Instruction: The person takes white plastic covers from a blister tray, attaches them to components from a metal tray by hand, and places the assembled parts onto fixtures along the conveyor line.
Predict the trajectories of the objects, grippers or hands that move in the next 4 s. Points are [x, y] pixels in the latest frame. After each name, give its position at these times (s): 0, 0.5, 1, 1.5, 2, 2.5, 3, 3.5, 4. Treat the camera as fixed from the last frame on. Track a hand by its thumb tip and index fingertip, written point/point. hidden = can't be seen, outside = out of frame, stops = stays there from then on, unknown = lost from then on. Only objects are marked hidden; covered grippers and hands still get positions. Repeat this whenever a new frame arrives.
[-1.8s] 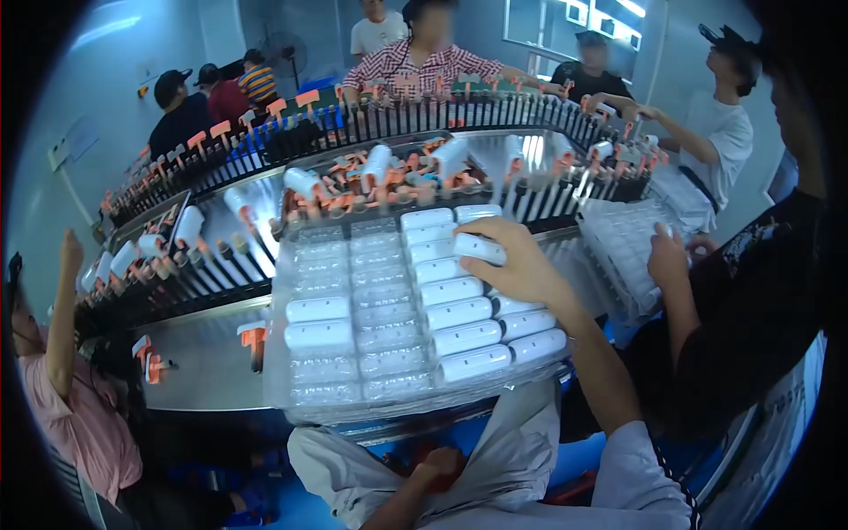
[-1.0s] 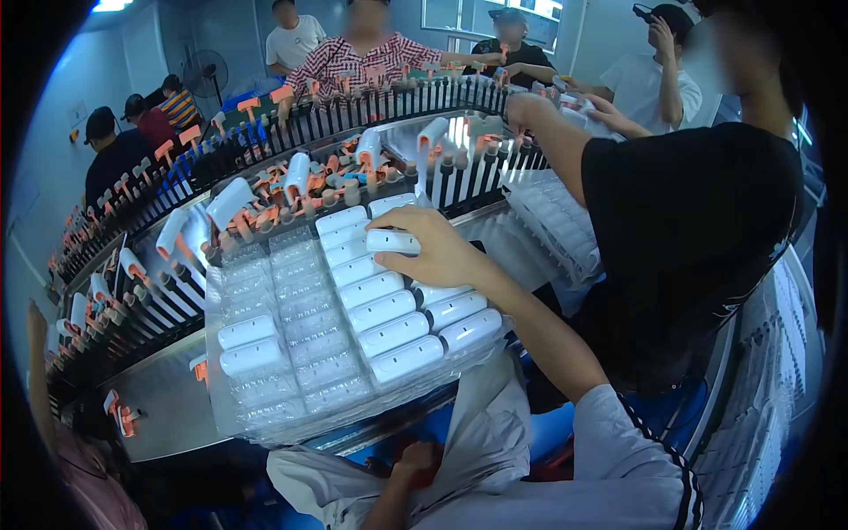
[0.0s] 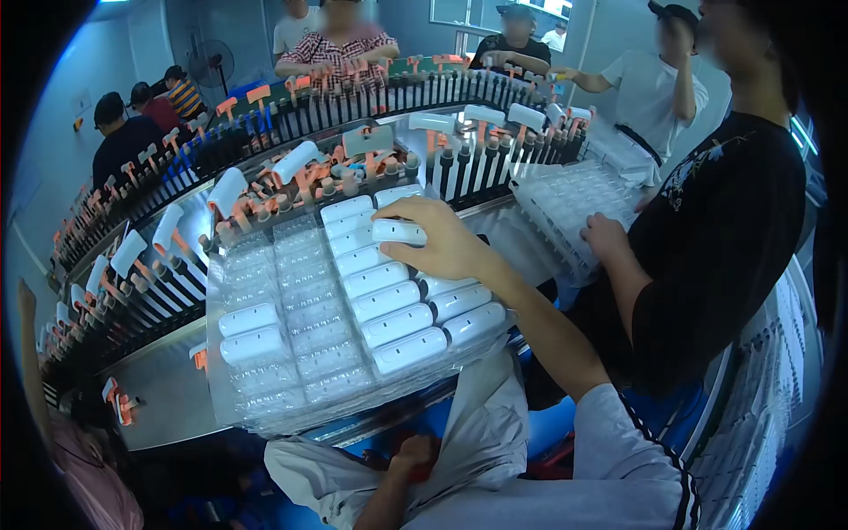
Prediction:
white plastic cover: [399, 233] [329, 131] [212, 163] [143, 235] hidden hidden hidden hidden hidden
pair of white plastic covers: [250, 333] [250, 333] [250, 333] [250, 333] [250, 333] [240, 335] [261, 246] [359, 86] [473, 150]
left hand: [433, 447]/[428, 448] [436, 446]/[435, 443] [437, 437]/[432, 430] [437, 434]/[432, 427] [440, 439]/[434, 430] [434, 446]/[431, 440] [432, 450]/[430, 447] [432, 447]/[431, 447] [438, 445]/[436, 440]
right hand: [388, 250]/[381, 220] [315, 140]/[332, 143] [198, 174]/[223, 179] [132, 270]/[153, 222] [232, 332]/[220, 310] [260, 356]/[233, 313] [250, 228]/[237, 231] [380, 47]/[337, 60] [456, 123]/[452, 129]

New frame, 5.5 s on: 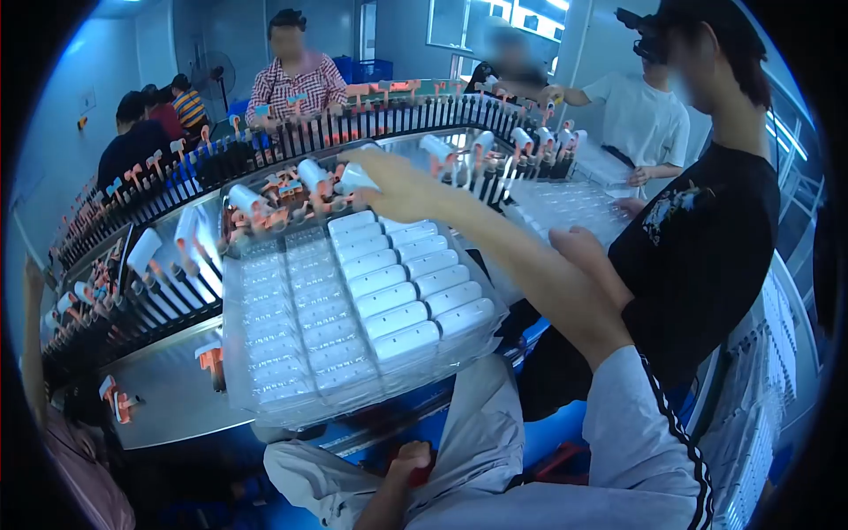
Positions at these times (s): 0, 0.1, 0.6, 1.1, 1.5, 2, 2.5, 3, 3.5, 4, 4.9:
pair of white plastic covers: [358, 178] [360, 176] [292, 228] [301, 228] [299, 190] [500, 143] [448, 138] hidden hidden hidden hidden
pair of white plastic covers: [355, 228] [355, 228] [355, 228] [355, 228] [355, 228] [355, 228] [355, 228] [354, 242] [357, 232] [331, 195] [355, 160]
right hand: [358, 194]/[336, 162] [359, 205]/[342, 176] [295, 240]/[279, 225] [299, 242]/[293, 218] [299, 204]/[293, 173] [499, 136]/[502, 140] [442, 147]/[459, 142] [349, 234]/[336, 226] [357, 250]/[339, 219] [329, 212]/[310, 181] [324, 150]/[335, 161]

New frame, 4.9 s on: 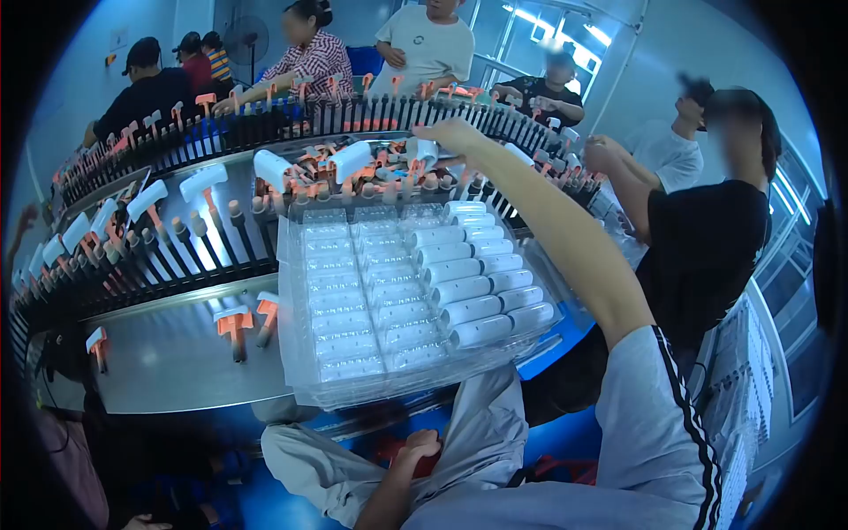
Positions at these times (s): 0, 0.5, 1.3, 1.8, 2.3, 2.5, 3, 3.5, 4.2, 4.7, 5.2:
pair of white plastic covers: [425, 150] [329, 144] [419, 154] hidden hidden hidden hidden hidden hidden hidden hidden
pair of white plastic covers: [443, 245] [443, 245] [443, 245] [443, 245] [435, 248] [435, 247] [459, 197] [453, 202] [451, 207] stops
right hand: [413, 133]/[418, 146] [322, 151]/[345, 145] [428, 163]/[414, 148] [384, 209]/[381, 170] [455, 261]/[431, 228] [453, 261]/[431, 228] [475, 179]/[439, 184] [475, 175]/[436, 183] [469, 178]/[436, 188] stops

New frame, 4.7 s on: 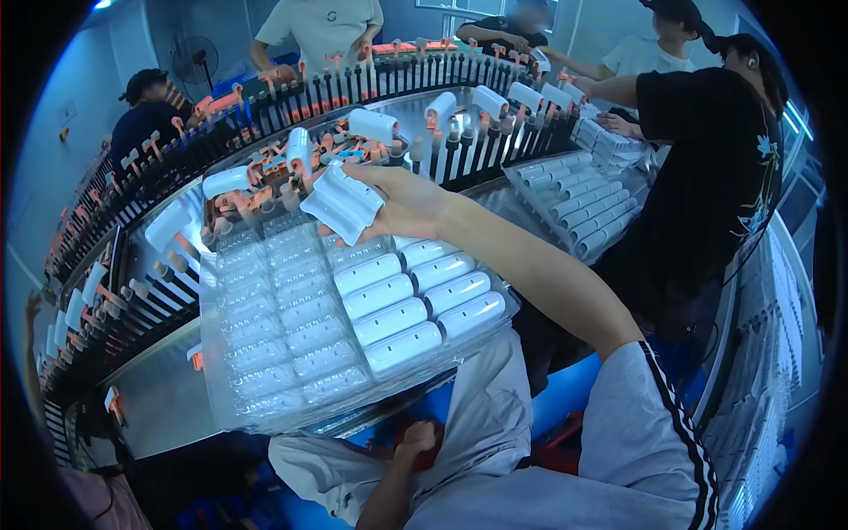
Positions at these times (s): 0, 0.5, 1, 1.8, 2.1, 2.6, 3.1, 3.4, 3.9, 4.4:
pair of white plastic covers: [343, 203] [345, 202] [350, 204] [349, 187] [359, 187] [357, 186] [346, 184] [346, 188] [351, 201] [353, 179]
left hand: [434, 431]/[434, 429] [434, 432]/[434, 428] [433, 430]/[430, 425] [301, 466]/[309, 472] [263, 454]/[277, 456] [237, 425]/[250, 425] [107, 186]/[115, 187] [228, 97]/[233, 102] [267, 145]/[274, 141] [285, 152]/[296, 143]
right hand: [350, 163]/[319, 184] [350, 163]/[318, 185] [352, 166]/[326, 182] [362, 144]/[333, 176] [371, 144]/[340, 172] [368, 143]/[342, 170] [347, 157]/[326, 177] [343, 161]/[326, 179] [350, 193]/[333, 190] [348, 174]/[332, 175]

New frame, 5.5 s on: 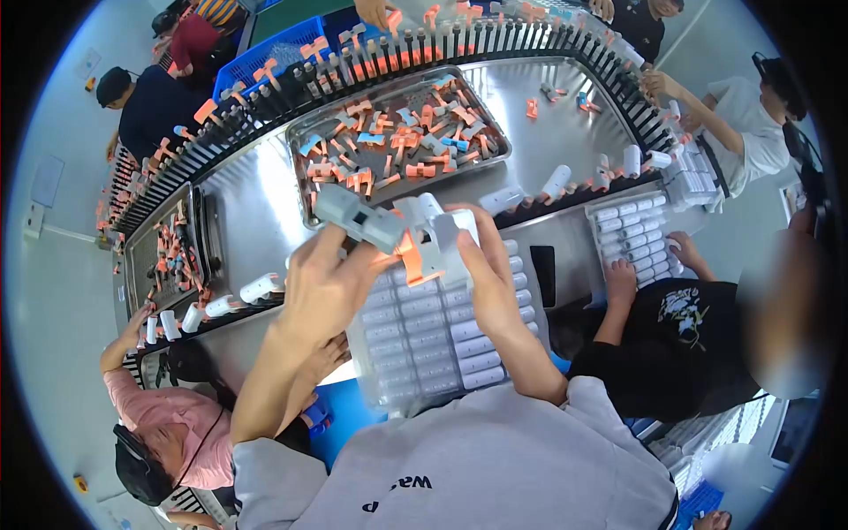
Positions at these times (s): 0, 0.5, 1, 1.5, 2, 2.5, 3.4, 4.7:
pair of white plastic covers: [450, 232] [444, 291] [525, 249] [406, 252] hidden hidden hidden hidden
bunch of grey and orange fixtures: [380, 236] [414, 313] [409, 348] [380, 360] [373, 365] [418, 363] [301, 352] [274, 336]
left hand: [380, 262]/[376, 242] [409, 328]/[401, 326] [416, 365]/[401, 362] [402, 377]/[390, 373] [393, 383]/[385, 371] [424, 385]/[421, 373] [316, 353]/[309, 353] [354, 330]/[354, 330]
right hand: [462, 232]/[449, 210] [446, 299]/[431, 274] [517, 260]/[525, 223] [428, 257]/[402, 251] [461, 334]/[451, 321] [446, 339]/[445, 320] [499, 308]/[501, 286] [480, 365]/[468, 341]

